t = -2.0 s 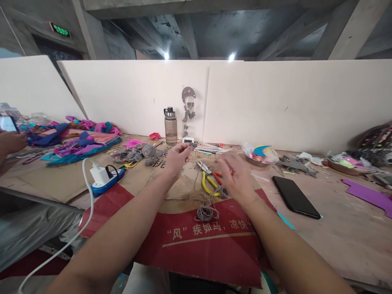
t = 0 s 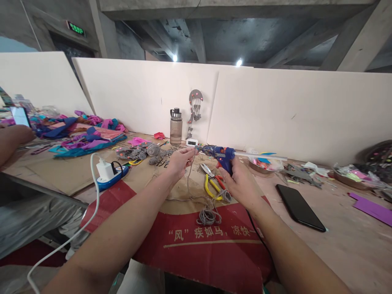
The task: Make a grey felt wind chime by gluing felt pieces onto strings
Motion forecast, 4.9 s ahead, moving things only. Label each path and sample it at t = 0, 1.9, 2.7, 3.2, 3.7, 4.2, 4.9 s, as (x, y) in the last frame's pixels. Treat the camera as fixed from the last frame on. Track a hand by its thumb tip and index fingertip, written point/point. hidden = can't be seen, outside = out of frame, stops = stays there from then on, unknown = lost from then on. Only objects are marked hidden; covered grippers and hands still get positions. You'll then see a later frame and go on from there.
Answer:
blue hot glue gun: (223, 155) hidden (250, 179) stops
grey felt piece on string: (196, 151) (203, 152) (212, 160) (211, 162) (210, 162) (211, 161) (214, 163)
left hand: (201, 151)/(197, 154) (205, 154)/(202, 156) (208, 162)/(209, 162) (208, 163)/(210, 163) (208, 162)/(208, 164) (209, 162)/(208, 164) (212, 166)/(212, 168)

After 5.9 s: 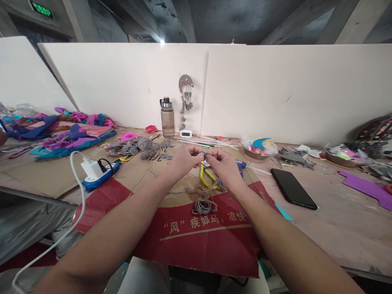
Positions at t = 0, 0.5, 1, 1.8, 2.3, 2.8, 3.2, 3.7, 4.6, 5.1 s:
blue hot glue gun: (241, 167) (241, 167) (241, 167) (241, 167) (241, 167) (241, 167) (241, 167) (241, 167) (241, 167) (240, 155)
grey felt piece on string: (205, 155) (211, 155) (209, 161) (206, 160) (207, 162) (204, 161) (195, 148) (155, 126) (164, 129) (185, 141)
left hand: (203, 157)/(203, 158) (197, 146)/(201, 151) (207, 159)/(206, 161) (206, 162)/(204, 161) (206, 164)/(208, 163) (201, 164)/(202, 163) (197, 147)/(195, 150) (157, 126)/(156, 128) (164, 129)/(164, 129) (188, 140)/(184, 144)
right hand: (206, 156)/(206, 158) (214, 157)/(216, 160) (211, 163)/(212, 164) (210, 159)/(209, 161) (212, 161)/(211, 162) (209, 161)/(207, 159) (205, 163)/(201, 167) (214, 154)/(210, 158) (239, 152)/(240, 155) (236, 161)/(237, 161)

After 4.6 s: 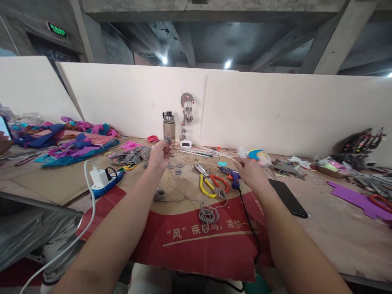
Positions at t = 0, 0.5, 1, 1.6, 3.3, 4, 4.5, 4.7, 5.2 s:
blue hot glue gun: (232, 176) (236, 166) (219, 153) (213, 157) hidden (235, 176) stops
grey felt piece on string: (168, 141) (187, 152) (189, 153) (192, 153) (195, 152) (200, 157) (199, 156) (201, 156) (204, 158)
left hand: (169, 141)/(168, 141) (190, 152)/(186, 155) (190, 151)/(186, 156) (194, 152)/(190, 156) (195, 154)/(194, 154) (197, 158)/(198, 157) (198, 157)/(199, 158) (200, 158)/(200, 160) (204, 159)/(203, 160)
right hand: (235, 163)/(236, 165) (233, 171)/(234, 172) (217, 163)/(215, 164) (211, 167)/(211, 159) unknown

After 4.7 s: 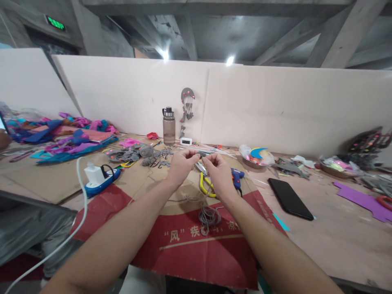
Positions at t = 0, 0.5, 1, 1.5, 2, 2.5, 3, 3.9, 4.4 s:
grey felt piece on string: (202, 154) (205, 156) (203, 158) (203, 159) (205, 163) (205, 168) (204, 162) (205, 166) (203, 163)
left hand: (200, 156)/(200, 158) (205, 157)/(203, 158) (204, 158)/(201, 161) (202, 160)/(200, 161) (204, 164)/(204, 166) (205, 169)/(204, 169) (203, 163)/(201, 164) (204, 169)/(203, 169) (202, 164)/(201, 166)
right hand: (203, 158)/(206, 161) (207, 157)/(210, 161) (206, 159)/(208, 163) (206, 160)/(208, 160) (207, 164)/(208, 166) stops

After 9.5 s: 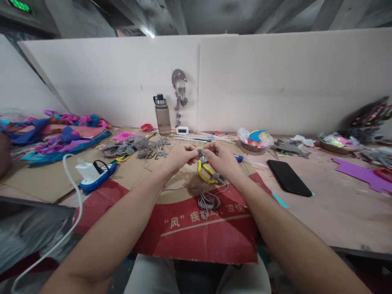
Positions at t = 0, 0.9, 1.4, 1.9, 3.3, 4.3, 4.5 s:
grey felt piece on string: (200, 153) (205, 151) (203, 153) (199, 152) (180, 135) (178, 134) (180, 137)
left hand: (199, 154)/(198, 157) (204, 152)/(202, 157) (204, 154)/(202, 156) (200, 151)/(199, 155) (180, 135)/(178, 137) stops
right hand: (205, 151)/(204, 151) (206, 150)/(207, 154) (205, 152)/(205, 156) (204, 153)/(203, 155) (218, 162)/(218, 167) unknown

